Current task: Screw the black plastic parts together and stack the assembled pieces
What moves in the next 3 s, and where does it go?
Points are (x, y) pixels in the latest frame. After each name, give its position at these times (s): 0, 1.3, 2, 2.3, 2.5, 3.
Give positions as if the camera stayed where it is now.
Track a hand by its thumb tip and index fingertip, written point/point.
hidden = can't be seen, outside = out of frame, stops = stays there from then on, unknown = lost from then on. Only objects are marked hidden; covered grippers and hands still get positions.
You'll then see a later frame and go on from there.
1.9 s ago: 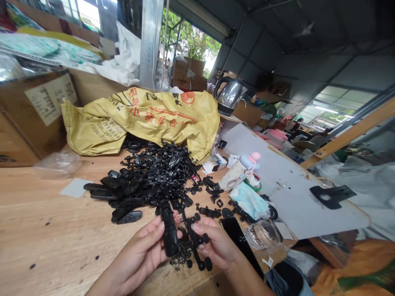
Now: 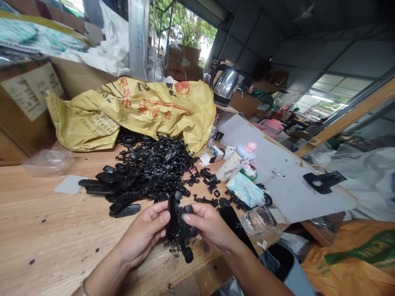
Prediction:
black oblong plastic cover: (172, 219) (178, 238) (169, 249) (171, 253) (171, 252) (167, 235)
black plastic bracket with knobbed arms: (183, 226) (182, 235) (171, 245) (174, 249) (175, 249) (169, 232)
small purple-handled screwdriver: (206, 243) hidden (224, 229) (209, 234) (204, 236) (234, 249)
left hand: (174, 214)/(181, 202) (182, 224)/(190, 229) (178, 228)/(175, 231) (183, 232)/(179, 234) (183, 233)/(179, 236) (174, 221)/(171, 219)
right hand: (183, 216)/(183, 221) (176, 233)/(184, 229) (217, 229)/(215, 228) (202, 238)/(201, 233) (199, 238)/(195, 235) (212, 245)/(214, 240)

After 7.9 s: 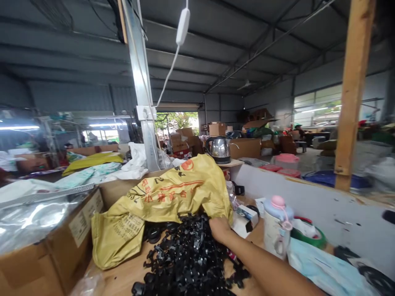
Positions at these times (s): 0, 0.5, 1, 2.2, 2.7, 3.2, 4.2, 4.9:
black plastic bracket with knobbed arms: hidden (220, 213) outside outside outside outside outside outside
right hand: (207, 228)/(209, 223) (215, 214)/(219, 225) outside outside outside outside outside outside

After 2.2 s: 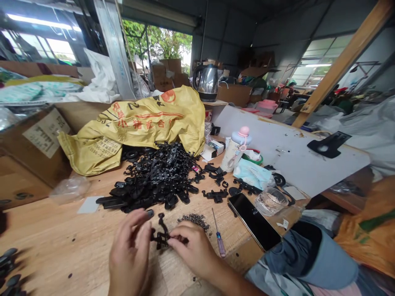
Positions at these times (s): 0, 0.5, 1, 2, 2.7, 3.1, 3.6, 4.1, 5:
black plastic bracket with knobbed arms: (161, 237) (166, 237) (166, 243) (173, 248) (171, 251) (170, 257) (170, 255) (167, 239) (162, 234)
left hand: (148, 227)/(144, 216) (168, 230)/(161, 217) (169, 231)/(168, 229) (172, 238)/(174, 229) (175, 247)/(177, 238) (172, 243)/(177, 238) (172, 240)/(176, 236) (168, 236)/(164, 225) (165, 236)/(156, 221)
right hand: (170, 240)/(167, 239) (175, 241)/(171, 238) (187, 212)/(186, 214) (178, 233)/(175, 235) (178, 237)/(178, 246) (177, 248)/(175, 256) (178, 239)/(176, 252) (183, 216)/(181, 217) (171, 239)/(171, 241)

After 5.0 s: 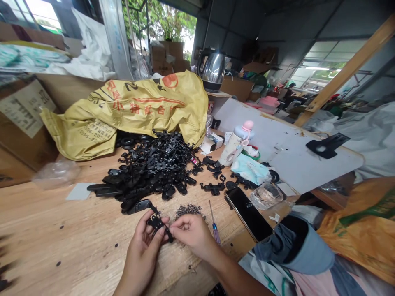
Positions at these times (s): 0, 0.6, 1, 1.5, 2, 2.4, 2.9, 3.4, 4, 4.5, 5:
black plastic bracket with knobbed arms: (160, 224) (164, 228) (166, 227) (176, 215) (189, 224) (189, 234) (194, 233) (195, 225) (194, 227) (199, 227) (194, 229)
black oblong plastic cover: (141, 206) (141, 206) (141, 206) (141, 206) (141, 206) (141, 206) (141, 206) (141, 206) (141, 208) (158, 226) (181, 233)
left hand: (163, 227)/(153, 212) (165, 229)/(159, 213) (167, 229)/(163, 211) (180, 221)/(177, 212) (185, 228)/(187, 232) (182, 220)/(183, 220) (180, 226)/(179, 222) (190, 235)/(193, 238) (142, 214)/(144, 206) (167, 222)/(163, 216) (180, 228)/(185, 215)
right hand: (169, 230)/(169, 232) (174, 236)/(167, 237) (176, 227)/(174, 228) (182, 214)/(176, 215) (188, 220)/(189, 223) (186, 228)/(182, 229) (188, 224)/(192, 231) (190, 216)/(194, 224) (191, 217)/(194, 225) (197, 215)/(195, 223) (192, 217)/(189, 224)

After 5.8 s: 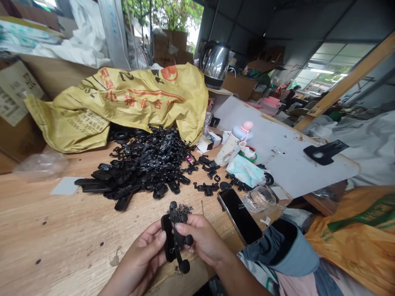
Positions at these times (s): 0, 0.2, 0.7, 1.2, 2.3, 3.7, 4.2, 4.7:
black plastic bracket with knobbed arms: (178, 237) (179, 234) (179, 240) (171, 240) (168, 230) (178, 222) (178, 229) (177, 227)
black oblong plastic cover: (168, 238) (168, 235) (168, 236) (153, 202) (137, 221) (149, 242) (154, 247) (153, 245)
left hand: (168, 232)/(174, 216) (169, 231)/(175, 215) (169, 228)/(177, 218) (156, 201)/(160, 192) (153, 209)/(151, 204) (152, 224)/(162, 221) (165, 230)/(168, 228) (172, 232)/(171, 227)
right hand: (176, 224)/(175, 232) (177, 226)/(178, 231) (175, 231)/(179, 235) (170, 230)/(176, 231) (166, 218)/(165, 220) (176, 210)/(177, 214) (176, 220)/(176, 225) (175, 218)/(176, 221)

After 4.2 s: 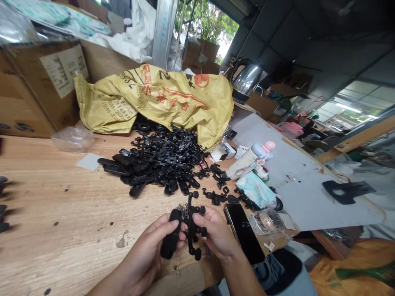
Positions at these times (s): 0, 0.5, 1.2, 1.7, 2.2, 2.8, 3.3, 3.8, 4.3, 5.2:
small purple-handled screwdriver: (213, 211) (213, 211) (213, 211) (213, 211) (213, 211) (213, 211) (213, 211) (213, 211) (213, 211) (220, 233)
black plastic bracket with knobbed arms: (193, 224) (191, 222) (193, 221) (194, 223) (187, 227) (184, 225) (184, 223) (183, 224) (177, 225) (168, 240)
black oblong plastic cover: (171, 234) (170, 232) (168, 237) (171, 244) (173, 222) (173, 221) (175, 215) (174, 218) (174, 221) (165, 243)
left hand: (181, 222)/(183, 221) (188, 226)/(185, 221) (170, 222)/(178, 220) (174, 226)/(181, 226) (173, 216)/(179, 209) (175, 219)/(182, 206) (177, 213)/(185, 200) (177, 215)/(184, 203) (177, 216)/(182, 214) (175, 230)/(172, 229)
right hand: (194, 215)/(189, 220) (192, 213)/(189, 217) (194, 211)/(192, 216) (195, 213)/(193, 217) (187, 216)/(181, 218) (185, 216)/(182, 221) (185, 212)/(184, 219) (183, 215)/(182, 220) (172, 223)/(184, 218) (219, 234)/(214, 232)

